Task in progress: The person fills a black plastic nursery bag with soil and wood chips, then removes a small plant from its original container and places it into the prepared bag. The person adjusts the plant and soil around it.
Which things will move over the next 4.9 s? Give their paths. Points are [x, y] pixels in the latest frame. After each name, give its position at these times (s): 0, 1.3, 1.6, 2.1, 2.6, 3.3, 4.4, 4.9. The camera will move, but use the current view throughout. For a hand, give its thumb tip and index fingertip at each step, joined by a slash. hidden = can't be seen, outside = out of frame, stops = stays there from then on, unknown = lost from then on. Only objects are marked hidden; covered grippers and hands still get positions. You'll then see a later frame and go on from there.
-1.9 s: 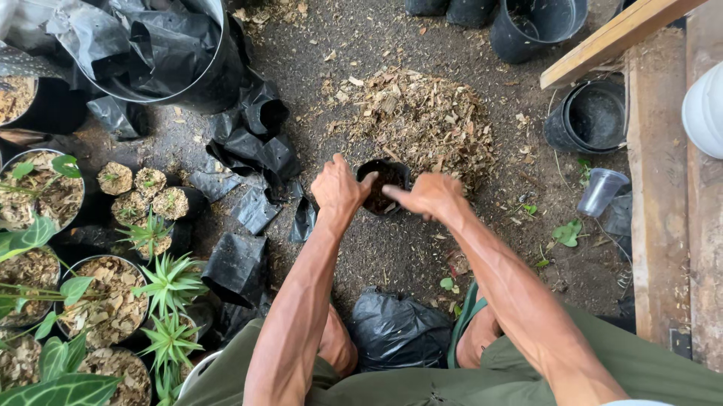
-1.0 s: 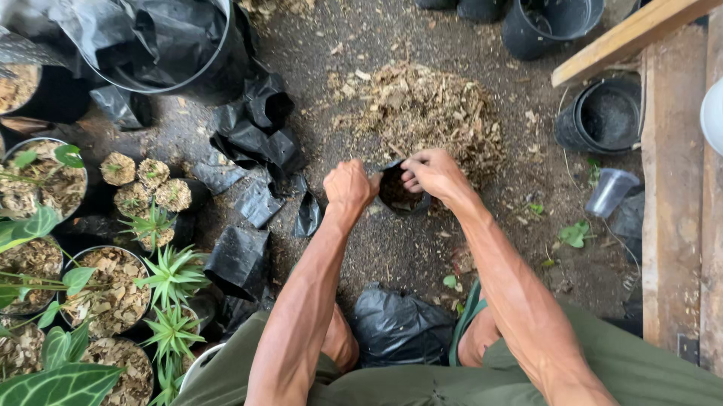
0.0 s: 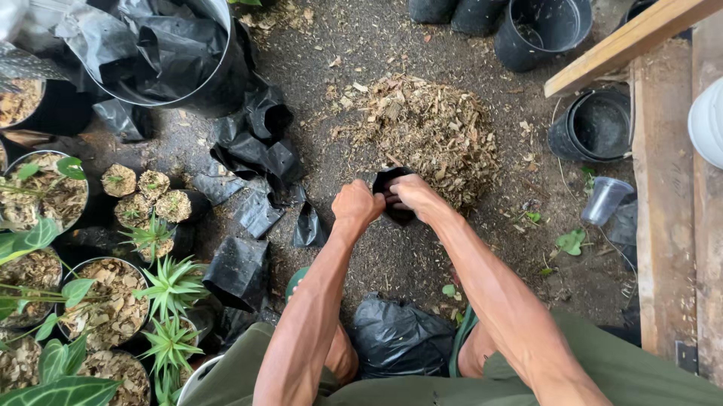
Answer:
left hand: [380, 193]/[363, 192] [378, 200]/[364, 198] [394, 206]/[371, 218] [370, 195]/[356, 197] [373, 193]/[354, 195] [369, 191]/[359, 192] [360, 147]/[342, 159] [339, 164]/[324, 118]
right hand: [392, 187]/[381, 187] [389, 203]/[382, 208] [402, 178]/[420, 169] [409, 188]/[433, 191] [403, 176]/[397, 174] [394, 183]/[392, 182] [425, 154]/[426, 141] [413, 125]/[413, 119]

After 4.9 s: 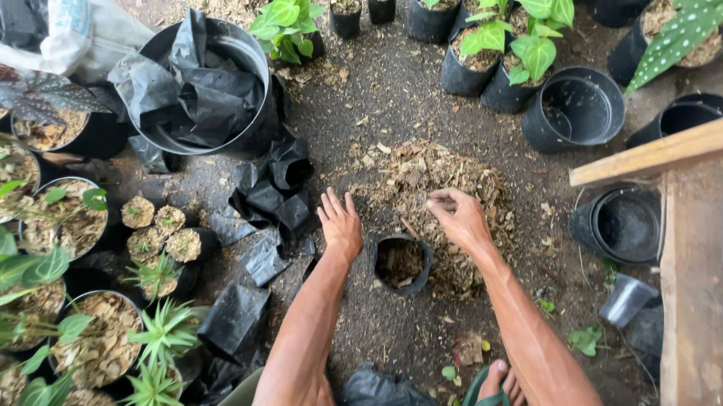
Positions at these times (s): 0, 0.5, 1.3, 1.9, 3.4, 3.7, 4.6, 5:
small heart-leafed plant in black bag: [296, 36] [296, 36] [296, 36] [338, 49] [463, 180] [426, 168] [425, 169] [423, 163]
left hand: [352, 228]/[343, 182] [371, 255]/[342, 183] [371, 249]/[343, 187] [370, 252]/[342, 185] [448, 198]/[432, 147] [409, 185]/[408, 160] [413, 186]/[400, 167] [409, 187]/[392, 171]
right hand: [431, 205]/[432, 196] [378, 105]/[378, 106] [321, 31]/[323, 38] [341, 50]/[340, 53] [498, 151]/[498, 165] [495, 159]/[467, 153] [457, 191]/[459, 174] [456, 195]/[457, 184]

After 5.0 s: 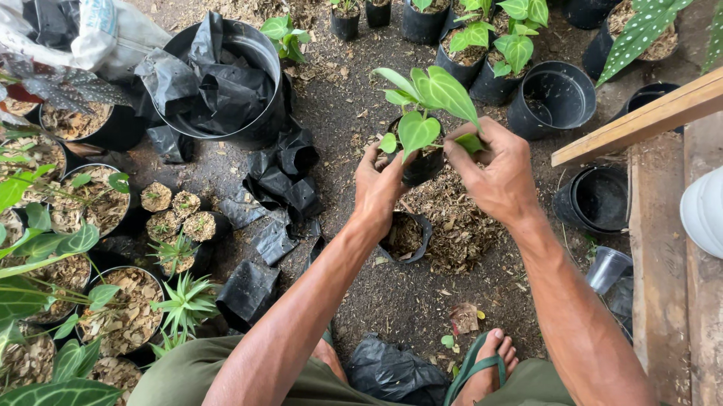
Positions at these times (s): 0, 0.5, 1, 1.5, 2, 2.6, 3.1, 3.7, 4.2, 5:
small heart-leafed plant in black bag: [420, 138] [423, 135] [434, 141] [416, 137] [409, 139] [404, 137] [400, 143] [412, 155] [455, 142] [411, 138]
small green leaf: [468, 142] [463, 147] [459, 152] [454, 157] [477, 155] [485, 154] hidden hidden hidden hidden
left hand: [410, 152]/[394, 142] [404, 144]/[392, 133] [414, 157]/[392, 138] [400, 153]/[399, 144] [387, 149]/[382, 137] [377, 136]/[390, 138] [371, 143]/[388, 144] [388, 141]/[400, 141] [387, 147]/[393, 164] [442, 173]/[387, 127]
right hand: [449, 148]/[450, 139] [456, 154]/[447, 144] [468, 139]/[468, 126] [432, 157]/[433, 148] [451, 146]/[446, 148] [472, 152]/[468, 149] [524, 274]/[539, 274] [407, 218]/[435, 134] [420, 171]/[481, 123] [425, 184]/[446, 149]

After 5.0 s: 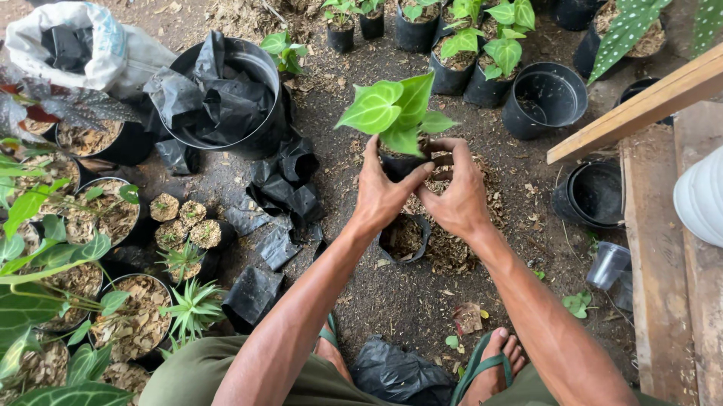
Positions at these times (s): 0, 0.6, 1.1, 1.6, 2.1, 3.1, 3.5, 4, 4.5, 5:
small heart-leafed plant in black bag: [401, 138] [411, 155] [412, 153] [412, 152] [411, 142] [428, 122] [422, 121] [423, 120] [425, 120] [431, 120]
left hand: [431, 169]/[379, 129] [433, 194]/[393, 133] [430, 191]/[394, 139] [433, 192]/[393, 137] [432, 178]/[395, 135] [417, 153]/[398, 124] [430, 155]/[407, 133] [427, 157]/[396, 128] [437, 164]/[407, 137] [432, 156]/[409, 129]
right hand: [416, 181]/[434, 147] [466, 125]/[464, 121] [472, 133]/[478, 125] [484, 126]/[479, 124] [487, 135]/[479, 126] [445, 162]/[458, 134] [440, 163]/[449, 128] [445, 161]/[452, 124] [447, 158]/[457, 125] [447, 163]/[460, 125]

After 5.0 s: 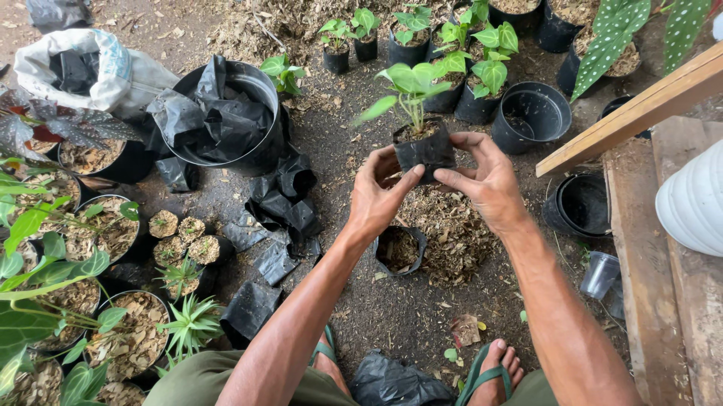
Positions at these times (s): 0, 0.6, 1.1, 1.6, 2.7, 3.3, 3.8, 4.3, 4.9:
small heart-leafed plant in black bag: [423, 135] [418, 132] [400, 147] [412, 141] [407, 144] [418, 138] stops
left hand: [425, 169]/[403, 144] [427, 177]/[408, 149] [428, 176]/[383, 141] [428, 173]/[403, 156] [423, 176]/[379, 148] [426, 176]/[391, 142] [416, 167]/[390, 137] [406, 161]/[398, 142] [422, 173]/[388, 140]
right hand: [439, 176]/[450, 140] [441, 175]/[448, 140] [433, 176]/[432, 158] [432, 180]/[434, 140] [437, 176]/[437, 139] [442, 169]/[448, 150] [439, 170]/[446, 129] [431, 178]/[450, 146] [432, 173]/[444, 141]

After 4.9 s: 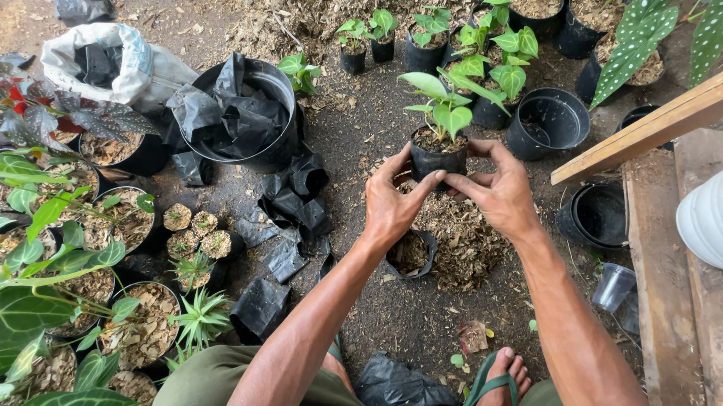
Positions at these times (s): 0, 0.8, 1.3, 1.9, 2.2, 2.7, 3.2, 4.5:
small heart-leafed plant in black bag: [438, 142] [430, 142] [452, 134] [437, 127] [445, 126] [448, 124] [429, 137] [448, 146]
left hand: [440, 178]/[406, 143] [438, 174]/[399, 141] [436, 172]/[421, 148] [434, 172]/[405, 133] [442, 182]/[412, 134] [448, 187]/[423, 133] [447, 176]/[399, 133] [454, 178]/[442, 153]
right hand: [451, 178]/[463, 146] [454, 180]/[462, 143] [455, 182]/[471, 138] [458, 169]/[466, 140] [458, 166]/[465, 133] [454, 172]/[469, 132] [457, 169]/[461, 146] [466, 188]/[465, 140]

